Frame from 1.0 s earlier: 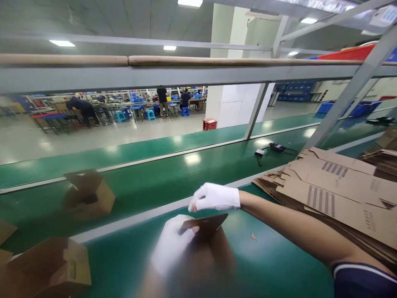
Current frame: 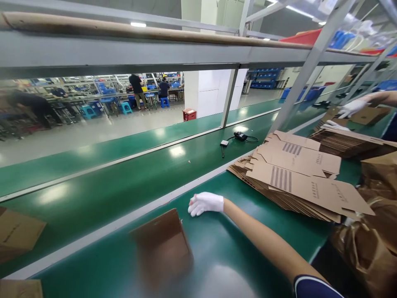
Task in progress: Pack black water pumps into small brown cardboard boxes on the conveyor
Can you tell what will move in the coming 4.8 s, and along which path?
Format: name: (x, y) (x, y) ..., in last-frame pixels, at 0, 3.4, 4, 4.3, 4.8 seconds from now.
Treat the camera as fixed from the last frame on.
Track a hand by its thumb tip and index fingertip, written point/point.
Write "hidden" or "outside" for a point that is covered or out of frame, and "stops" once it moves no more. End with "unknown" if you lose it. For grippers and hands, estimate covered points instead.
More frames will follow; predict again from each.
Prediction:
black water pump with cable: (241, 137) (207, 178) (152, 280) outside outside
right hand: (192, 193)/(188, 203) (211, 178)/(204, 185) (252, 231)/(232, 229) (255, 233)/(241, 234) (174, 257)/(170, 261)

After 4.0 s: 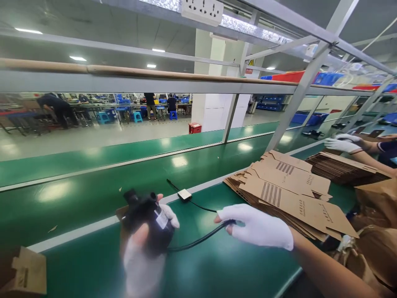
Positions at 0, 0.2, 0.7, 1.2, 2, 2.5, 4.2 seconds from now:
small brown cardboard box: (125, 222) (125, 222) (125, 222) (126, 238) (141, 233) (142, 232) (145, 232)
black water pump with cable: (151, 223) (140, 236) (163, 264) (141, 231) (147, 240) (150, 244) (146, 248)
left hand: (143, 221)/(157, 201) (153, 244)/(156, 227) (178, 288)/(175, 244) (156, 269)/(145, 246) (149, 261)/(156, 248) (150, 257)/(155, 243) (166, 273)/(162, 251)
right hand: (229, 225)/(214, 222) (225, 217)/(216, 218) (165, 231)/(161, 239) (148, 229)/(140, 208) unknown

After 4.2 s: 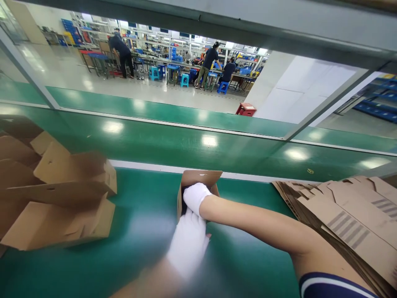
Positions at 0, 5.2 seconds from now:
small brown cardboard box: (197, 195) (97, 119)
right hand: (194, 206)/(191, 203) (246, 229)/(231, 205)

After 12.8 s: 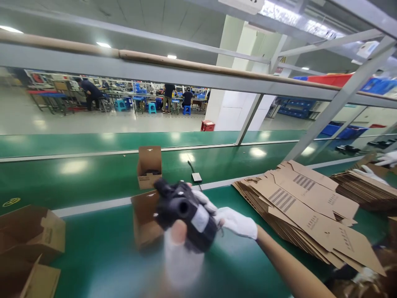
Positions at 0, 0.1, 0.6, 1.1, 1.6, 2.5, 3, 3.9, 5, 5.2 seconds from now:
small brown cardboard box: (149, 219) (149, 219) (149, 219) (149, 219) (153, 216) (160, 219) (160, 215) (166, 225) (163, 223) (165, 199)
black water pump with cable: (186, 215) (154, 210) (189, 227) (169, 215) (150, 214) (151, 228) (168, 224) (163, 230) (153, 228) (162, 204)
left hand: (179, 216)/(183, 186) (150, 213)/(153, 185) (206, 248)/(196, 218) (190, 223)/(174, 203) (163, 259)/(158, 235) (157, 251)/(164, 235) (171, 230)/(167, 211) (170, 233)/(166, 231) (161, 252)/(168, 243) (166, 221)/(168, 214)
right hand: (217, 217)/(214, 224) (224, 218)/(223, 220) (200, 205)/(196, 206) (182, 232)/(172, 193) (155, 213)/(150, 195) (152, 229)/(155, 223) (203, 258)/(198, 252) (179, 222)/(177, 214) (168, 237)/(161, 233) (199, 212)/(190, 205)

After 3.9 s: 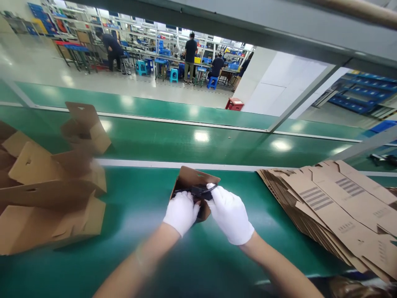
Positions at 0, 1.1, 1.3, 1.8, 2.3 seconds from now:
small brown cardboard box: (194, 194) (193, 192) (192, 171) (188, 142) (181, 141)
black water pump with cable: (196, 199) (186, 194) (190, 175) (187, 144) (183, 140)
left hand: (196, 201)/(191, 199) (186, 214)/(193, 209) (190, 190)/(193, 185) (201, 160)/(199, 150) (210, 175)/(212, 171)
right hand: (210, 195)/(207, 187) (196, 204)/(189, 199) (229, 191)/(220, 182) (236, 204)/(230, 195) (317, 175)/(327, 175)

